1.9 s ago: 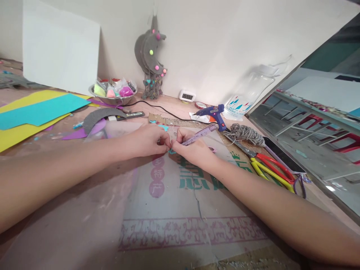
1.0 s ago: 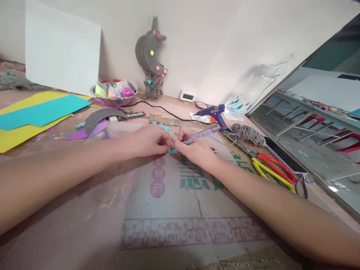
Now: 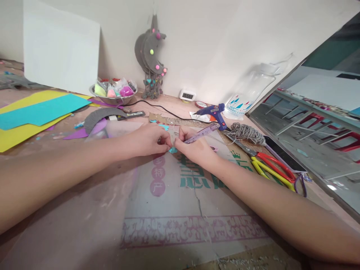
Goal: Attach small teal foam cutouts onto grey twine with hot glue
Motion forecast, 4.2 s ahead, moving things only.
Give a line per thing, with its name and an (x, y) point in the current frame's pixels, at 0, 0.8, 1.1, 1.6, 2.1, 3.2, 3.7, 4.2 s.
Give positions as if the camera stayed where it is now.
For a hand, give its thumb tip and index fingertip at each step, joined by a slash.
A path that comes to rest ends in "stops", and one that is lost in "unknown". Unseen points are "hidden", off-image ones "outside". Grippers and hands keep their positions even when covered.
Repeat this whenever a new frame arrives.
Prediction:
purple pen: (201, 134) (204, 132) (218, 131) (216, 132) (215, 132) (218, 132) (212, 136) (207, 138)
left hand: (166, 147)/(167, 150) (167, 147)/(169, 150) (170, 144)/(172, 143) (173, 147)/(178, 150) (171, 147)/(177, 149) (174, 147)/(178, 144) unknown
right hand: (177, 140)/(184, 141) (178, 137)/(188, 140) (187, 123)/(193, 131) (187, 123)/(189, 131) (188, 122)/(188, 131) (191, 120)/(190, 130) (188, 122)/(183, 128) (192, 119)/(181, 126)

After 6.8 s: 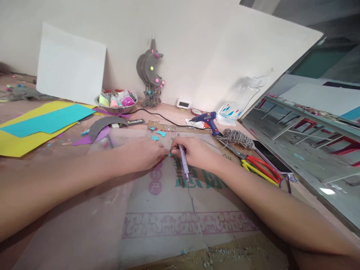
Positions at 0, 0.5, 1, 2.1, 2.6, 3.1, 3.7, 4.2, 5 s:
purple pen: (184, 161) (186, 160) (183, 158) (205, 138) (197, 139) (194, 140) stops
left hand: (160, 156)/(159, 161) (161, 156)/(159, 160) (162, 155)/(162, 160) (160, 155)/(166, 156) (161, 155)/(165, 156) (161, 156)/(162, 158) (161, 155)/(165, 156) (161, 156)/(161, 158) (161, 156)/(162, 157)
right hand: (175, 151)/(174, 151) (174, 152)/(175, 153) (175, 150)/(176, 150) (180, 134)/(181, 135) (173, 141)/(181, 146) (172, 142)/(179, 146) (174, 142)/(181, 146) stops

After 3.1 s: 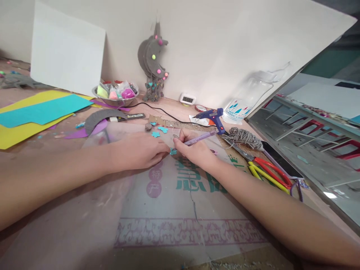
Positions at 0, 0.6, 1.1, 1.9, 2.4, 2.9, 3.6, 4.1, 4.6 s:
purple pen: (199, 139) (199, 138) (200, 137) (198, 137) (214, 130) stops
left hand: (162, 154)/(163, 156) (162, 154)/(166, 154) (162, 154)/(162, 156) (162, 154)/(163, 156) (173, 152)/(175, 151) (176, 149)/(177, 153) (176, 150)/(175, 152) (170, 155)/(171, 153) (168, 154)/(175, 155)
right hand: (175, 140)/(182, 144) (177, 140)/(184, 144) (177, 141)/(185, 144) (177, 141)/(186, 144) (193, 123)/(197, 131) (195, 121)/(199, 130) (194, 121)/(197, 130) (193, 122)/(197, 131) (191, 122)/(195, 132)

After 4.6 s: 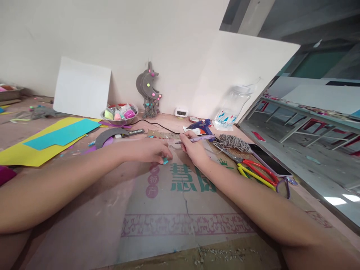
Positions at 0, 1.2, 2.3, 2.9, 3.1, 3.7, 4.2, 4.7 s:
purple pen: (199, 139) (197, 138) (197, 139) (191, 144) (184, 147) (164, 146) (176, 134) (176, 138)
teal foam flower cutout: (165, 161) (150, 151) (150, 151) (150, 151) (150, 151) (150, 151) hidden hidden
small grey lump: (147, 140) (147, 140) hidden (140, 130) (133, 128) hidden hidden hidden
left hand: (163, 161)/(170, 162) (144, 152)/(148, 138) (154, 133)/(157, 135) (141, 136)/(145, 134) (132, 132)/(138, 128) (161, 133)/(158, 132) (174, 140)/(175, 144) (172, 138)/(165, 148)
right hand: (180, 134)/(184, 141) (178, 135)/(181, 142) (177, 135)/(181, 142) (178, 139)/(178, 135) (174, 142)/(172, 137) (172, 143)/(170, 128) (180, 136)/(184, 117) (181, 138)/(178, 125)

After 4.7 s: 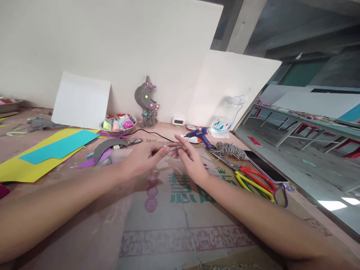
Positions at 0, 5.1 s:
purple pen: (173, 149) (132, 147)
left hand: (170, 149)/(163, 158) (166, 152)/(170, 150)

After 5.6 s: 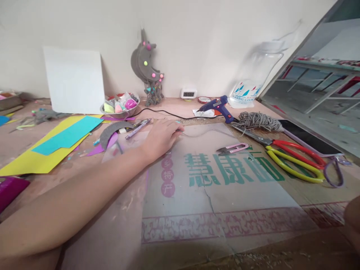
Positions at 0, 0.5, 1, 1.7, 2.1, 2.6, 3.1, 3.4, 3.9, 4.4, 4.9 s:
teal foam flower cutout: (182, 123) (181, 120) (188, 125) (187, 129) (184, 129) (187, 129) (188, 130) (191, 131) (182, 122) (186, 126) (185, 127)
blue hot glue gun: (217, 105) (217, 105) (217, 105) (217, 105) (217, 105) (217, 105) (219, 103) (228, 98) (244, 108) (230, 134) (226, 136)
left hand: (182, 132)/(183, 130) (177, 124)/(178, 124) (188, 125)/(187, 127) (185, 129)/(185, 131) (183, 129)/(184, 123) (187, 132)/(188, 127) (188, 132)/(188, 135) (187, 131)/(189, 134) (182, 123)/(181, 132) (182, 126)/(180, 136) (182, 128)/(178, 137)

